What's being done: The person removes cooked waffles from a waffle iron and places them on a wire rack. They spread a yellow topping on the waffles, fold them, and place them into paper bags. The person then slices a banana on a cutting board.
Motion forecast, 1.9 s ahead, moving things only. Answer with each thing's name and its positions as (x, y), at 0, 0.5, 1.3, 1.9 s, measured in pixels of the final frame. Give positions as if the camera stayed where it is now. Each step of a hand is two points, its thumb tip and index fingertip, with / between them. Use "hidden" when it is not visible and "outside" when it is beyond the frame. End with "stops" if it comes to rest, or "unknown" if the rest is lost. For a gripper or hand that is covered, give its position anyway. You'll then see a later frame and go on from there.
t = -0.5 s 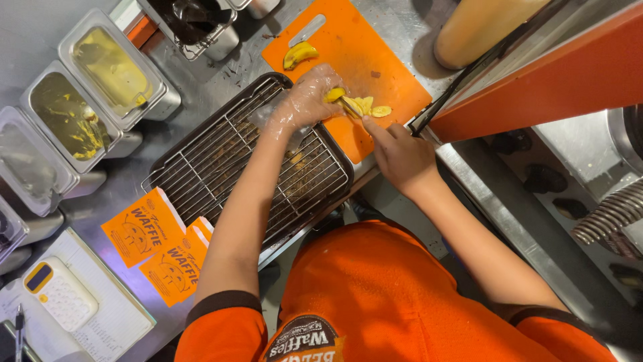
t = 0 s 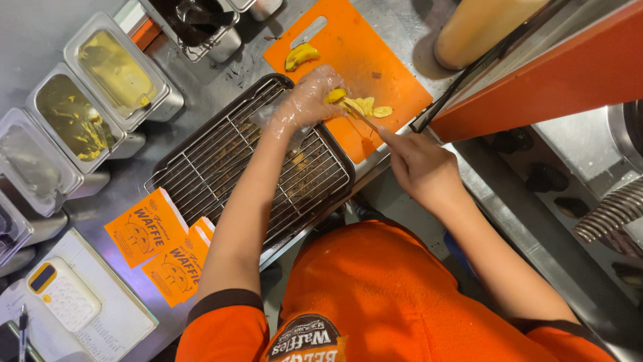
small kitchen knife: (372, 125) (359, 118) (381, 151) (381, 147)
short banana piece with yellow peel: (335, 96) (335, 96) (341, 85) (335, 72)
left hand: (342, 115)/(342, 94) (341, 115)/(345, 95) (348, 102)/(348, 81) (345, 88)/(340, 77)
right hand: (394, 155)/(383, 131) (378, 147)/(367, 123) (403, 178)/(395, 160) (403, 171)/(395, 152)

